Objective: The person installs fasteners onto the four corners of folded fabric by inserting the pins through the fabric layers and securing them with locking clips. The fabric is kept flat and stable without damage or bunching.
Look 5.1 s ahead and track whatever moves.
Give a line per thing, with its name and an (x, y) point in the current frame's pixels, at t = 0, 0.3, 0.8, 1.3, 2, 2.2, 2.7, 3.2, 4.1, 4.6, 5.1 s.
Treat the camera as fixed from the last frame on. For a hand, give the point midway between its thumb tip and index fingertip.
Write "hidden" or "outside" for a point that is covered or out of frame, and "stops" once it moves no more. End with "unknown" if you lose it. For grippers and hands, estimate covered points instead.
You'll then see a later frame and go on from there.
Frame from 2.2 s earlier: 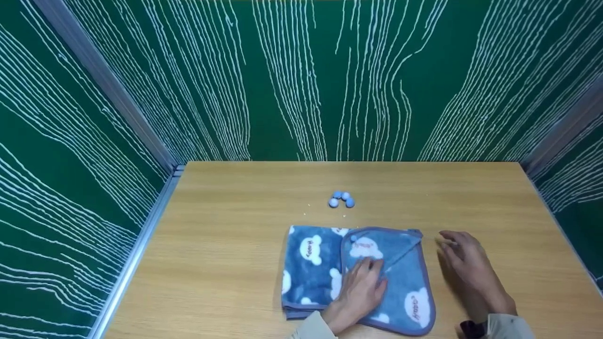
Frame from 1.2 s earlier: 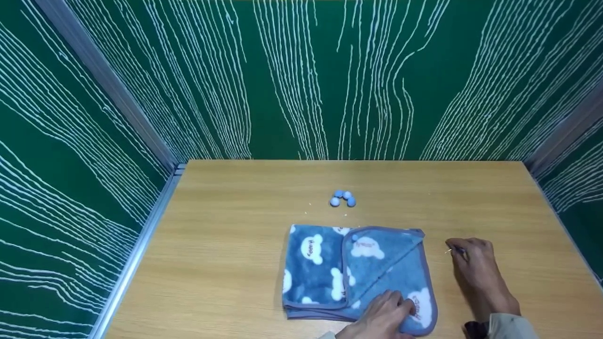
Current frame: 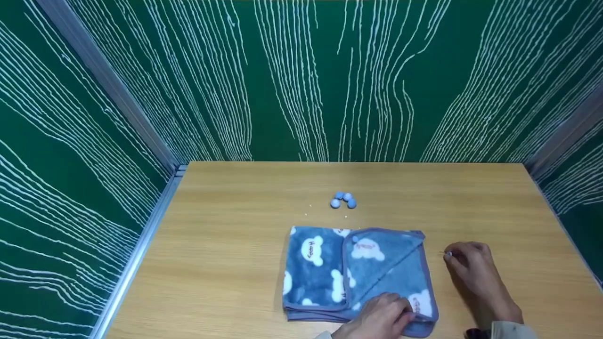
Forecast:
blue-headed fastener pin: (449, 254) (448, 254) (454, 259) (446, 272) (433, 280) (426, 280) (414, 280) (407, 278) stops
left hand: (424, 313) (420, 301) (412, 285) (402, 272) (397, 263) (397, 263) (398, 264) (404, 268) (411, 275) (408, 271) (394, 255)
right hand: (458, 250) (458, 250) (463, 254) (457, 265) (442, 274) (435, 275) (423, 277) (416, 275) (418, 278) stops

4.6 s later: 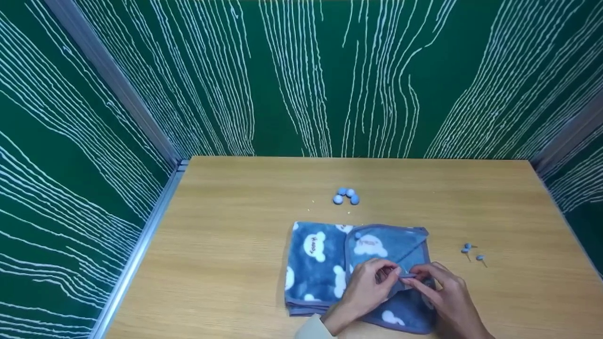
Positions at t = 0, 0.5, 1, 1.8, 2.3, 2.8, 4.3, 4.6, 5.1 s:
left hand: (411, 267) (398, 251) (387, 233) (370, 210) (361, 200) (354, 196) (351, 198) stops

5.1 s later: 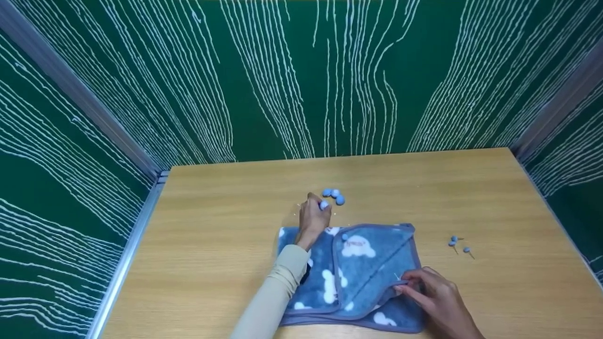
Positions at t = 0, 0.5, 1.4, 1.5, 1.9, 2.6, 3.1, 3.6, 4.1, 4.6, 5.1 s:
round blue locking cap: (324, 204) (332, 212) (336, 224) (337, 226) (352, 239) (372, 256) (377, 264) (381, 267) (385, 271) stops
left hand: (339, 203) (346, 209) (357, 218) (359, 220) (374, 234) (392, 253) (397, 260) (400, 262) (401, 265) (403, 271) (406, 269)

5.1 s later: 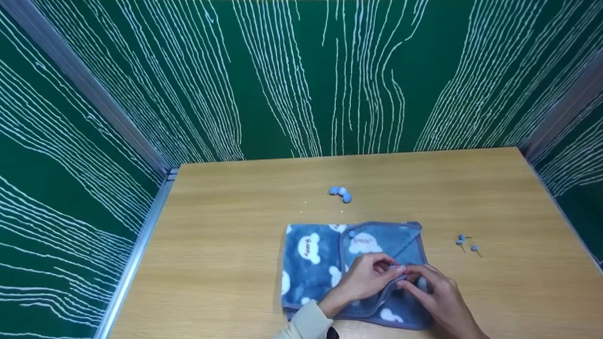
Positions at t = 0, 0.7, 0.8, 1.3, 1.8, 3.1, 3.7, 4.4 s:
round blue locking cap: (396, 269) (385, 257) (382, 254) (371, 241) (359, 233) hidden hidden hidden
left hand: (413, 266) (403, 257) (401, 254) (387, 240) (373, 231) (368, 243) stops
right hand: (413, 275) (408, 257) (406, 254) (394, 242) (381, 234) (370, 239) (379, 242) (395, 246)

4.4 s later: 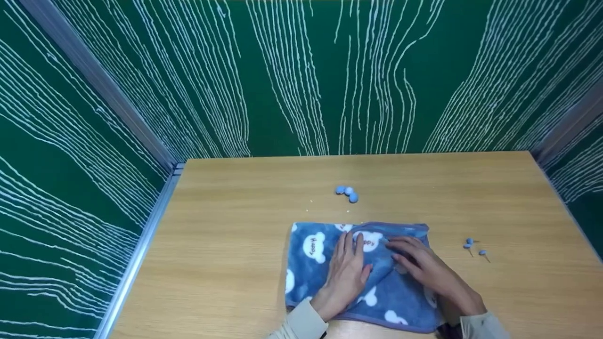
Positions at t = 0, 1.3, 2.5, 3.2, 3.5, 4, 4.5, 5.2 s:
left hand: (378, 246) (423, 297) (427, 321) (422, 300) (415, 301) (420, 295) (409, 269) (399, 257)
right hand: (402, 248) (458, 240) (475, 246) (474, 247) (473, 247) (473, 249) (469, 252) (449, 263)

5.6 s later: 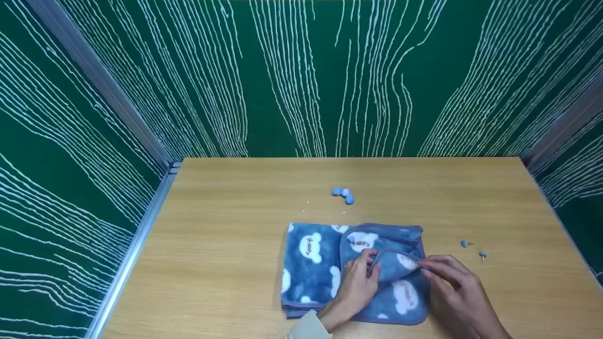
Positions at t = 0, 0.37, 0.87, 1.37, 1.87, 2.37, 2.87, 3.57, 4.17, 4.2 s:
left hand: (391, 255) (392, 256) (393, 256) (396, 257) (400, 259) (402, 260) (405, 263) (406, 262) (389, 238) (388, 236)
right hand: (435, 266) (428, 269) (419, 268) (413, 267) (410, 265) (407, 263) (409, 267) stops

